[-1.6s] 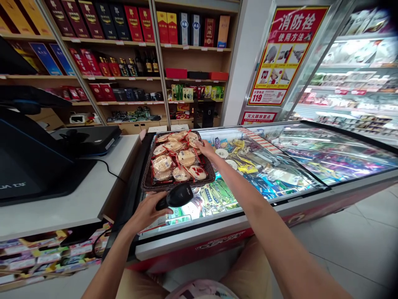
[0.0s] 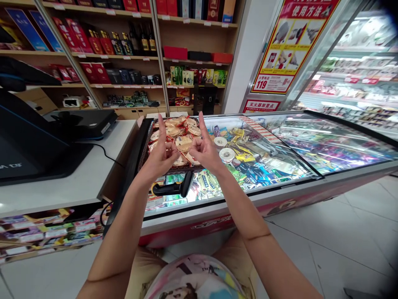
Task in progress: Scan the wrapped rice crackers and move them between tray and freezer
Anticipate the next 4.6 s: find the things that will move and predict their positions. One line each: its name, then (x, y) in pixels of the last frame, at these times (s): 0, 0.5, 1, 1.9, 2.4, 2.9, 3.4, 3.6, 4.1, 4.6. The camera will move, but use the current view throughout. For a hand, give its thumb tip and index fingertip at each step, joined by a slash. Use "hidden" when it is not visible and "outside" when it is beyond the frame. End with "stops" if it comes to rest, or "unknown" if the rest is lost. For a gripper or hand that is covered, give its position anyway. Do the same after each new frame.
black handheld barcode scanner: (178, 187) (178, 187) (178, 187) (178, 187) (178, 187) (181, 187) (155, 131) (139, 96) (168, 105) hidden
wrapped round rice cracker: (194, 132) (194, 132) (194, 132) (194, 132) (194, 132) (194, 132) (192, 130) (193, 130) (195, 122) (200, 124)
left hand: (184, 155)/(162, 117) (182, 161)/(172, 134) (169, 193)/(172, 195) (165, 108)/(160, 132) (162, 111)/(160, 135) (182, 198)/(178, 185) unknown
right hand: (187, 153)/(202, 114) (189, 158)/(187, 137) (203, 178)/(202, 179) (195, 109)/(187, 133) unknown

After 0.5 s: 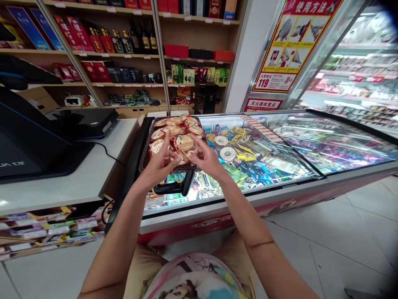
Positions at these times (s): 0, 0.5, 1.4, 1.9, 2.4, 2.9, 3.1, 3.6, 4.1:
black handheld barcode scanner: (178, 186) (178, 186) (178, 186) (178, 186) (181, 185) (156, 129) (140, 93) (168, 103) hidden
wrapped round rice cracker: (195, 130) (195, 130) (195, 130) (195, 130) (195, 130) (193, 128) (193, 129) (196, 121) (201, 122)
left hand: (182, 160)/(173, 132) (170, 191)/(172, 193) (166, 106)/(161, 130) (163, 109)/(161, 133) (182, 196)/(178, 183) unknown
right hand: (189, 157)/(187, 135) (204, 176)/(202, 178) (197, 106)/(188, 131) unknown

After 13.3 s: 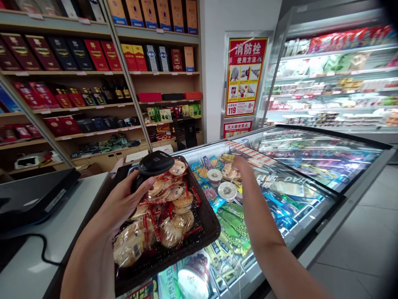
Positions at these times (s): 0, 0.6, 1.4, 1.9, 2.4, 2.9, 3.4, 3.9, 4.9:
black handheld barcode scanner: (153, 166) (148, 168) (148, 165) (159, 167) (162, 167) (148, 166) (148, 167) (147, 167) (165, 178)
wrapped round rice cracker: (204, 167) (222, 181) hidden hidden hidden hidden hidden hidden hidden
wrapped round rice cracker: (129, 245) (121, 257) (191, 178) (199, 149) (207, 151) (222, 172) (222, 172) (222, 172) hidden
wrapped round rice cracker: hidden hidden (140, 238) (140, 238) (140, 238) (140, 238) (140, 238) (135, 245) (200, 164)
left hand: (158, 182)/(152, 186) (152, 179)/(153, 175) (153, 182)/(148, 186) (163, 185)/(160, 183) (164, 184)/(158, 188) (151, 180)/(147, 185) (151, 181)/(151, 179) (149, 181)/(152, 175) (163, 194)/(165, 181)

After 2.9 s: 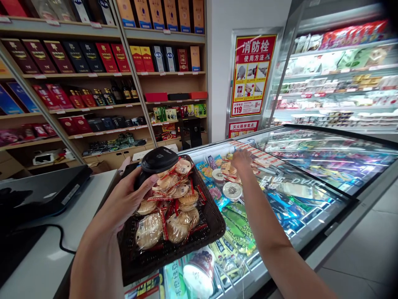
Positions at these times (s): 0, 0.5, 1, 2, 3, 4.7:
black handheld barcode scanner: (156, 163) (156, 164) (156, 164) (172, 175) (158, 168) (169, 182)
wrapped round rice cracker: (149, 230) (149, 230) (143, 237) (206, 162) (217, 186) (217, 186)
wrapped rice cracker with red label: (183, 166) (183, 166) (183, 166) (183, 166) (183, 166) (191, 171)
left hand: (160, 176)/(155, 181) (160, 177)/(159, 176) (158, 177)/(159, 172) (171, 190)/(172, 178) (161, 186)/(157, 184) (169, 195)/(163, 199)
right hand: (229, 158)/(231, 157) (166, 235)/(142, 230) (162, 224)/(154, 234) (212, 158)/(212, 156) (211, 165)/(211, 162) (194, 186)/(185, 163)

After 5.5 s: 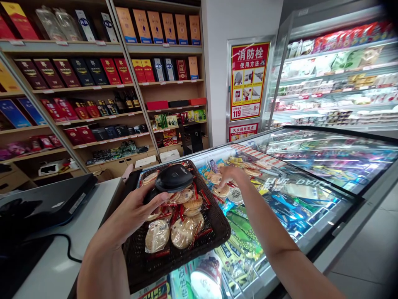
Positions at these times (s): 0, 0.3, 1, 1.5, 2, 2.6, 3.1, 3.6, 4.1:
black handheld barcode scanner: (171, 181) (168, 179) (156, 170) (147, 169) (140, 170) (157, 171) (185, 175) (208, 195) (166, 176)
wrapped round rice cracker: hidden hidden (185, 179) (180, 177) (175, 175) (186, 172) (223, 187) (236, 202) (249, 183)
left hand: (168, 200)/(166, 203) (165, 199)/(162, 200) (160, 188)/(153, 193) (150, 182)/(153, 186) (143, 182)/(145, 188) (160, 183)/(164, 185) (188, 190)/(185, 189) (209, 209)/(207, 201) (170, 188)/(164, 189)
right hand: (223, 189)/(220, 176) (218, 184)/(220, 175) (190, 180)/(187, 171) (180, 208)/(184, 196) (170, 182)/(179, 175) (191, 171)/(195, 168) (229, 183)/(225, 177) (239, 193)/(237, 194) (251, 186)/(249, 179)

